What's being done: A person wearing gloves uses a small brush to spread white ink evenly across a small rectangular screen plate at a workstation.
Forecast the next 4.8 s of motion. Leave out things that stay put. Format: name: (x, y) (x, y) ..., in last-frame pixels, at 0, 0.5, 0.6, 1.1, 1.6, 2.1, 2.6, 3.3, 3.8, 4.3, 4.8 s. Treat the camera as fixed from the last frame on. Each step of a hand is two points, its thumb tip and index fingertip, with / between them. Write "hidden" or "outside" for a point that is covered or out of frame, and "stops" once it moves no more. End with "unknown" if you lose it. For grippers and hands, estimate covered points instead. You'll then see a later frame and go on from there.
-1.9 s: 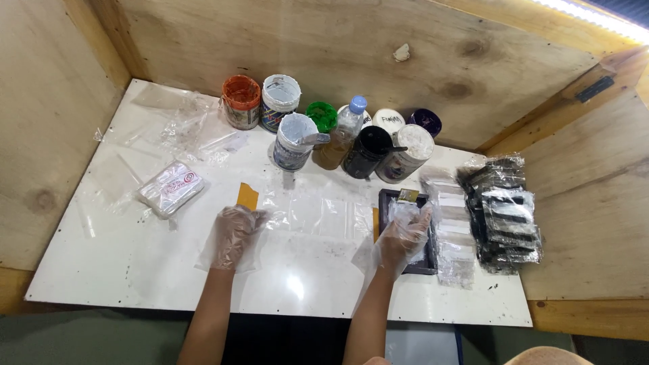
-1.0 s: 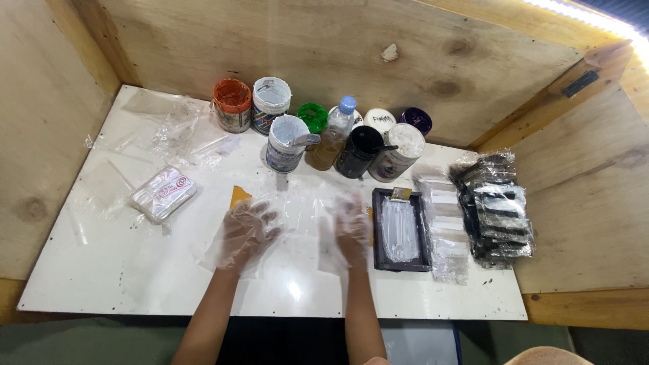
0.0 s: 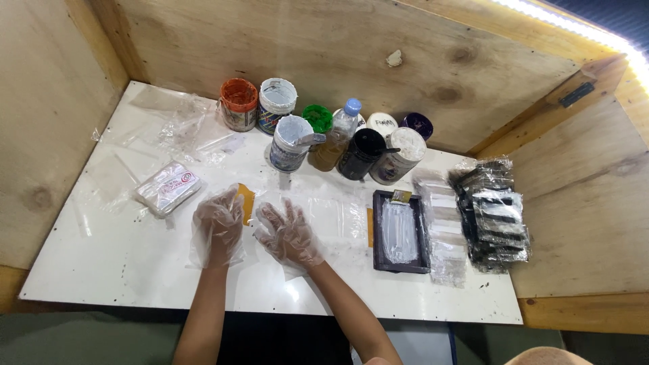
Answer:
left hand: (245, 220)/(230, 223) (245, 217)/(234, 217) (245, 217)/(234, 216) (242, 214)/(233, 210) (239, 213)/(232, 208) (235, 212)/(230, 206) (228, 212)/(226, 203) (225, 210)/(225, 199) (229, 210)/(232, 198) (230, 202)/(235, 190) (229, 203)/(235, 190)
right hand: (259, 241)/(261, 212) (307, 222)/(320, 195) (315, 224)/(329, 203) (315, 238)/(327, 210) (322, 232)/(335, 209) (326, 234)/(337, 210) (270, 263)/(271, 221) (269, 273)/(267, 236) (314, 260)/(320, 228) (320, 240)/(331, 215) (324, 241)/(334, 217)

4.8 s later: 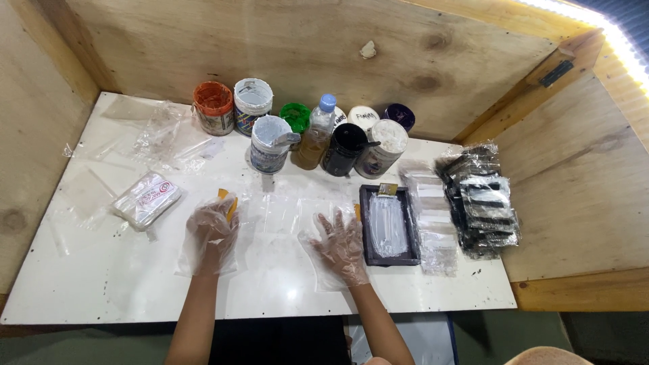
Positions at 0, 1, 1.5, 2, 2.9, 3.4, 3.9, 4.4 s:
left hand: (205, 210)/(212, 196) (183, 213)/(194, 195) (180, 214)/(193, 195) (180, 211)/(195, 193) (221, 205)/(209, 196) (221, 207)/(210, 196) (215, 213)/(214, 198) (201, 213)/(212, 196)
right hand: (310, 240)/(319, 215) (240, 274)/(232, 242) (237, 268)/(231, 232) (240, 265)/(232, 231) (292, 246)/(306, 218) (310, 231)/(325, 207) (418, 233)/(422, 238) (413, 246)/(417, 245)

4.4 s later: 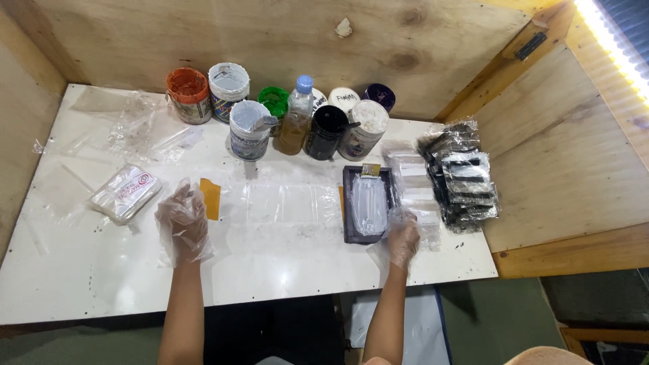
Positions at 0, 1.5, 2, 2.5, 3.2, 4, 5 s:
black rectangular screen printing frame: (369, 206) (327, 209) stops
left hand: (184, 201)/(194, 184) (167, 205)/(194, 185) (280, 199)/(273, 183) (307, 180)/(297, 180) (277, 163)/(268, 138) (297, 226)/(314, 197) (321, 212)/(324, 207)
right hand: (400, 224)/(404, 223) (350, 221)/(355, 218) (355, 198)/(366, 189) (377, 150)/(349, 152) (277, 232)/(286, 206) (357, 172)/(338, 166) (333, 167)/(333, 154)

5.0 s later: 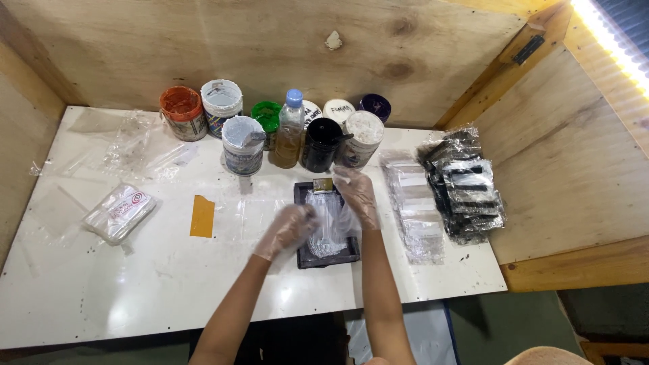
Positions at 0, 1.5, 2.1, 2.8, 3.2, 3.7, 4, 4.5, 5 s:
small yellow squeegee brush: (322, 186) (323, 236) (320, 206) (328, 245) (319, 206) (324, 227) (327, 239) (316, 193) (322, 223)
left hand: (317, 227)/(319, 221) (297, 219)/(296, 195) (289, 204)/(288, 199) (292, 202)/(290, 196) stops
right hand: (328, 180)/(329, 167) (332, 238)/(331, 236) (330, 208)/(328, 206) (337, 247)/(336, 242) (331, 208)/(331, 205) (332, 228)/(336, 225) (333, 242)/(335, 237) (323, 199)/(321, 194) (332, 228)/(330, 225)

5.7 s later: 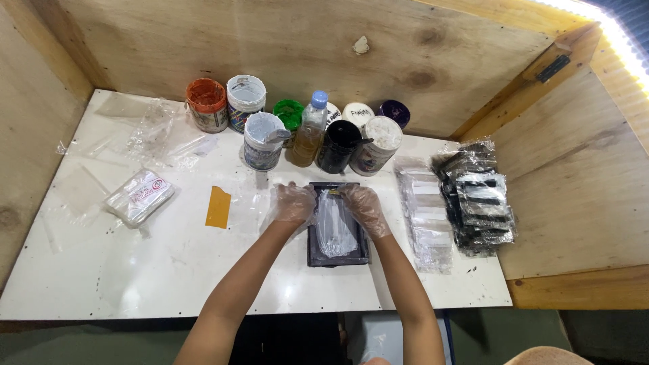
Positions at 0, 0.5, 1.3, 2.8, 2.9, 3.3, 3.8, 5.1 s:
small yellow squeegee brush: (336, 192) (337, 233) (334, 215) (347, 244) (343, 233) (338, 223) (338, 234) (341, 188)
left hand: (308, 197)/(305, 197) (310, 198)/(308, 198) (305, 199)/(306, 196) (296, 197)/(292, 192) (294, 196)/(292, 191) (286, 192)/(289, 188) (282, 184)/(292, 187) (296, 188)/(305, 184)
right hand: (342, 194)/(338, 191) (343, 238)/(344, 234) (338, 219)/(339, 218) (352, 242)/(349, 239) (350, 235)/(347, 234) (342, 221)/(347, 224) (355, 223)/(342, 234) (371, 193)/(369, 192)

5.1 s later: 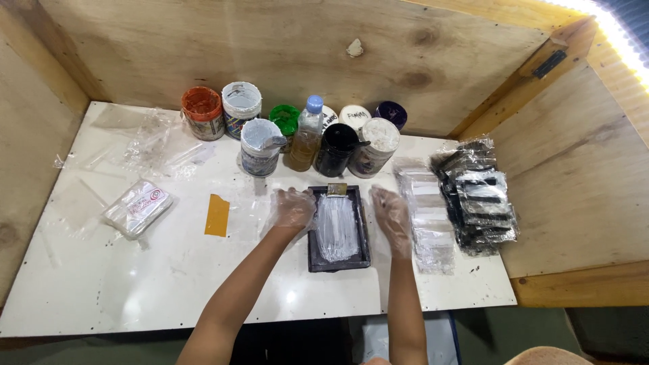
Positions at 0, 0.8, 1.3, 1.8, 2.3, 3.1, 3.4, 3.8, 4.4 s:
black rectangular screen printing frame: (338, 228) (338, 228) (338, 228) (338, 228) (340, 228) (367, 230) (384, 232) (376, 231) (311, 228)
left hand: (295, 192)/(304, 188) (313, 200)/(319, 195) (313, 224)/(311, 200) (296, 233)/(297, 212) (301, 236)/(300, 214) (299, 238)/(298, 215) (298, 238)/(299, 213) (289, 225)/(290, 206) (292, 220)/(286, 212)
right hand: (370, 194)/(369, 193) (359, 222)/(361, 220) (359, 227)/(361, 223) (358, 227)/(359, 222) (355, 223)/(356, 221) (384, 230)/(388, 225) (403, 237)/(408, 230) (393, 231)/(398, 225) (324, 224)/(329, 217)

